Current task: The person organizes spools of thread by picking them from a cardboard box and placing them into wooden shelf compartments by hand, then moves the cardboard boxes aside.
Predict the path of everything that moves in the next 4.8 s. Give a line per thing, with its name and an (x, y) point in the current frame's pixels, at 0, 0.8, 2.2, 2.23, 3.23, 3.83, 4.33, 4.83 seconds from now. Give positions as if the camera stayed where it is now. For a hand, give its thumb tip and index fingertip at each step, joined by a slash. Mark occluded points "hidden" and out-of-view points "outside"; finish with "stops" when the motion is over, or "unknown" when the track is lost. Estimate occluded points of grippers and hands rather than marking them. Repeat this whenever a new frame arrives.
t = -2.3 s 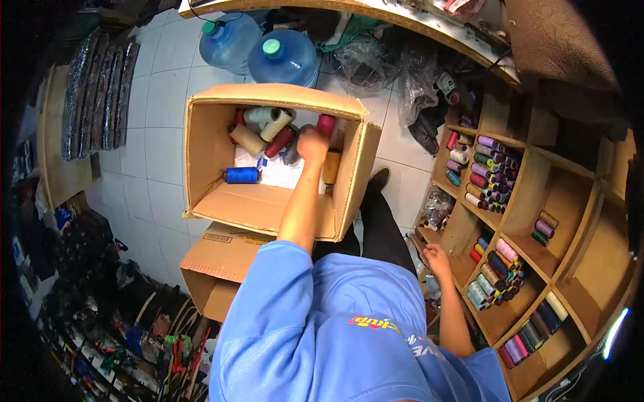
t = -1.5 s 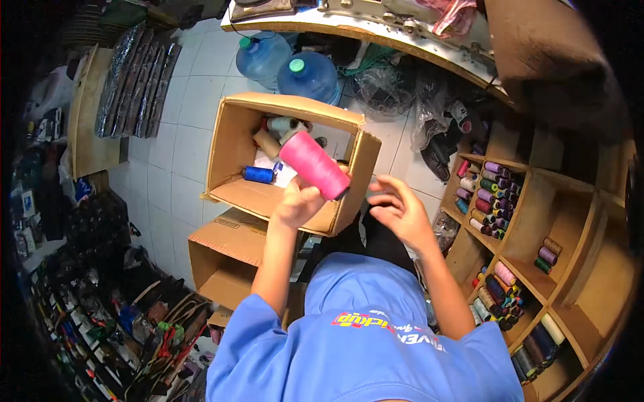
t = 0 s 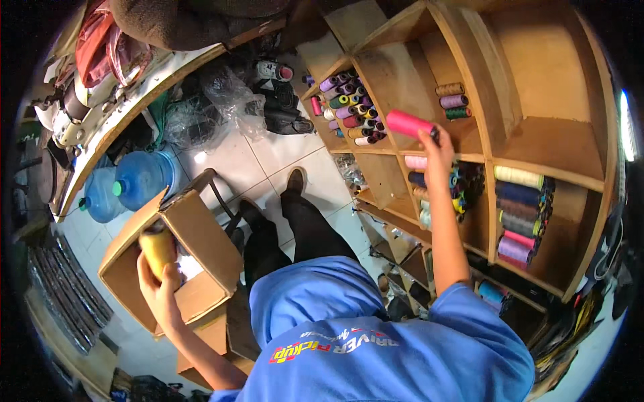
pink thread spool: (411, 126) (431, 77) stops
mustard yellow thread spool: (158, 251) (316, 144) (442, 62) (443, 64) (428, 65) stops
royal blue thread spool: (179, 283) (179, 283) (179, 283) (179, 283) (179, 283) (181, 281) (206, 283) (296, 165)
left hand: (169, 262)/(153, 244) (325, 146)/(306, 129) (348, 144)/(329, 100) (341, 146)/(323, 103) (143, 282)/(141, 277) (171, 288)/(168, 285) (172, 287)/(163, 262) (152, 261)/(155, 271)
right hand: (423, 128)/(428, 122) (439, 68)/(450, 71) (449, 58)/(456, 58) (447, 59)/(454, 61) (291, 144)/(286, 135) (256, 184)/(254, 178) (212, 284)/(177, 270) (290, 177)/(287, 148)

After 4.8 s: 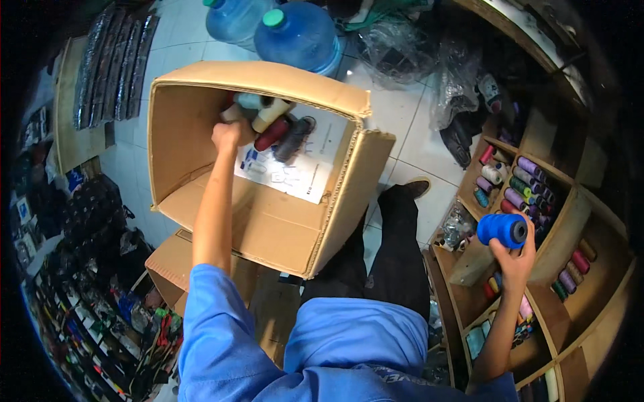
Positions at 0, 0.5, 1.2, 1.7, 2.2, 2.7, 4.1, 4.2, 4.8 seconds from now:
royal blue thread spool: (501, 230) (554, 237) (591, 242) stops
beige thread spool: (236, 121) (399, 232) (515, 266) (519, 254) (564, 237) (593, 233) (600, 233) stops
pale blue thread spool: (252, 100) hidden hidden hidden hidden hidden (251, 99) (257, 99) (347, 176)
left hand: (238, 116)/(228, 127) (396, 248)/(381, 207) (512, 285)/(520, 257) (514, 270)/(522, 243) (551, 243)/(570, 217) (524, 240)/(552, 197) (256, 82)/(260, 86) (257, 86)/(260, 90) (300, 179)/(306, 149)
right hand: (495, 239)/(514, 213) (563, 235)/(565, 238) (595, 238)/(602, 252) (600, 244)/(606, 257) (565, 254)/(576, 231) (604, 234)/(608, 238) (495, 191)/(498, 178) (487, 185)/(490, 172) (362, 207)/(388, 151)

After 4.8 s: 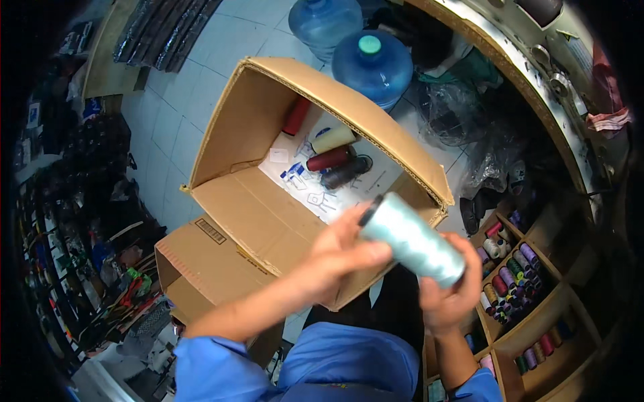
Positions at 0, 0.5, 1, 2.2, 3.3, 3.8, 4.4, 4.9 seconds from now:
pale blue thread spool: (414, 241) (496, 268) (555, 326) (569, 316) stops
red thread spool: (296, 116) (290, 121) (280, 130) (553, 325) (558, 328) stops
dark gray thread spool: (345, 172) (345, 172) (345, 172) (345, 172) (345, 172) (345, 172) (345, 172) (333, 194)
maroon thread spool: (330, 159) (330, 159) (330, 159) (330, 159) (330, 159) (330, 159) (330, 159) (321, 177)
left hand: (377, 232)/(378, 199) (290, 123)/(286, 112) (296, 138)/(282, 108) (537, 322)/(555, 313) (512, 298)/(536, 281) (498, 286)/(517, 282) (339, 181)/(320, 153) (350, 172)/(337, 150)
right hand: (417, 270)/(452, 233) (506, 286)/(525, 273) (559, 330)/(559, 339) (523, 322)/(535, 314) (556, 318)/(553, 325) (532, 286)/(537, 282) (473, 176)/(478, 160) (325, 171)/(323, 160)

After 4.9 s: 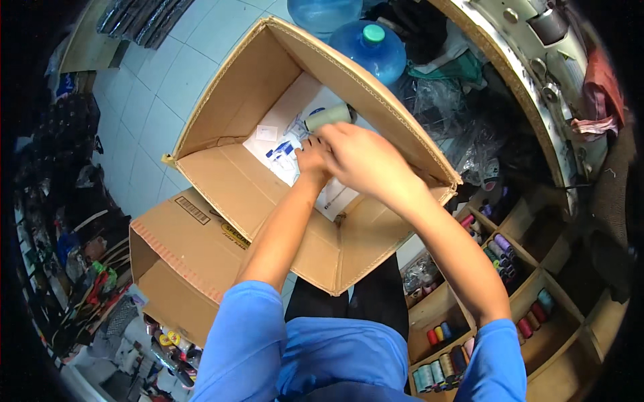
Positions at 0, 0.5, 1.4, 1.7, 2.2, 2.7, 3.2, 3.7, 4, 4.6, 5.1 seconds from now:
cream thread spool: (328, 118) (334, 126) (527, 291) (525, 324) (528, 317) (533, 321) (547, 328) stops
dark gray thread spool: (345, 171) (334, 197) (501, 321) (502, 333) (499, 320) (502, 316) (539, 312) (549, 332) (534, 342) (523, 323) (538, 334)
maroon thread spool: (336, 156) (322, 174) (521, 302) (516, 322) (508, 308) (509, 301) (534, 289) (534, 290) (523, 285) (512, 270) (523, 291)
left hand: (346, 158)/(334, 135) (310, 217)/(299, 169) (459, 343)/(473, 290) (465, 348)/(479, 318) (463, 332)/(477, 300) (464, 326)/(478, 293) (497, 313)/(508, 284) (511, 302)/(517, 275) (500, 297)/(506, 269) (492, 276)/(493, 258) (501, 293)/(503, 277)
right hand: (343, 149)/(340, 137) (336, 116)/(334, 113) (526, 301)/(527, 286) (527, 327)/(527, 330) (529, 317)/(530, 323) (531, 313)/(530, 318) (503, 311)/(514, 297) (506, 324)/(514, 309) (516, 327)/(516, 329) (513, 317)/(513, 320) (516, 311)/(516, 313)

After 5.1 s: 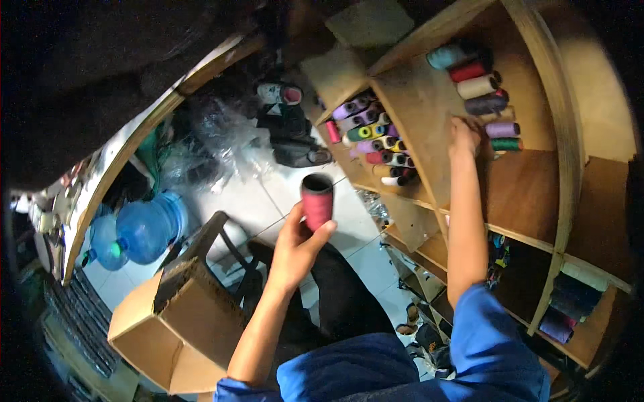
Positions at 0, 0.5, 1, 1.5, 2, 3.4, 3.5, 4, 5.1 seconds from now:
maroon thread spool: (317, 202) (374, 166) (402, 183) (384, 260) (369, 198) (487, 117) (477, 113) (495, 132) (495, 132)
large plain cardboard box: (176, 327) (176, 327) (176, 327) (176, 327) (176, 327) (176, 327) (176, 327) (176, 327) (174, 346)
left hand: (327, 224)/(315, 201) (352, 219)/(338, 184) (369, 211)/(351, 159) (354, 253)/(360, 244) (362, 202)/(356, 191) (292, 221)/(280, 195) (287, 231)/(274, 204) (254, 372)/(234, 363) outside
right hand: (444, 114)/(449, 112) (399, 189)/(373, 188) (435, 201)/(393, 218) (408, 264)/(412, 251) (410, 224)/(400, 231) (495, 109)/(503, 101) (492, 107)/(500, 102) (271, 273)/(259, 268) (209, 326)/(211, 299)

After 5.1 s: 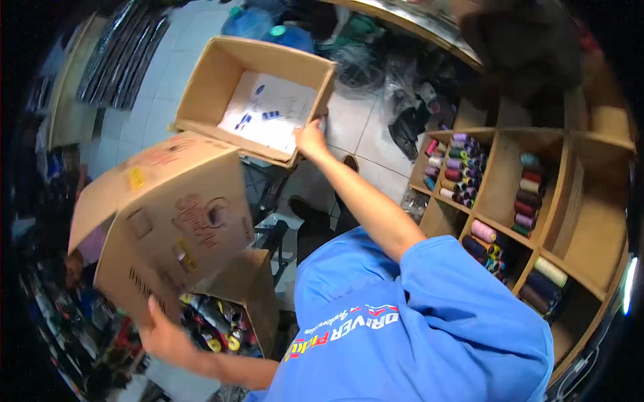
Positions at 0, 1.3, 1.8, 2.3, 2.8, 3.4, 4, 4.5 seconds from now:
printed cardboard box: (166, 221) (257, 91) (264, 90) (265, 87) (303, 76) (303, 76) hidden hidden
large plain cardboard box: (257, 100) (273, 91) (281, 88) (296, 82) (330, 92) (330, 92) hidden hidden
left hand: (150, 293)/(142, 293) (256, 109)/(260, 96) (297, 122)/(294, 114) (290, 124)/(290, 116) (334, 101)/(332, 95) (412, 106)/(412, 104) (425, 93)/(426, 94) (437, 126)/(444, 136)
right hand: (297, 125)/(318, 118) (290, 134)/(305, 122) (293, 137)/(293, 130) (294, 136)/(298, 134) (406, 179)/(404, 173) (422, 213)/(421, 211) (406, 207)/(407, 209) (340, 250)/(341, 253)

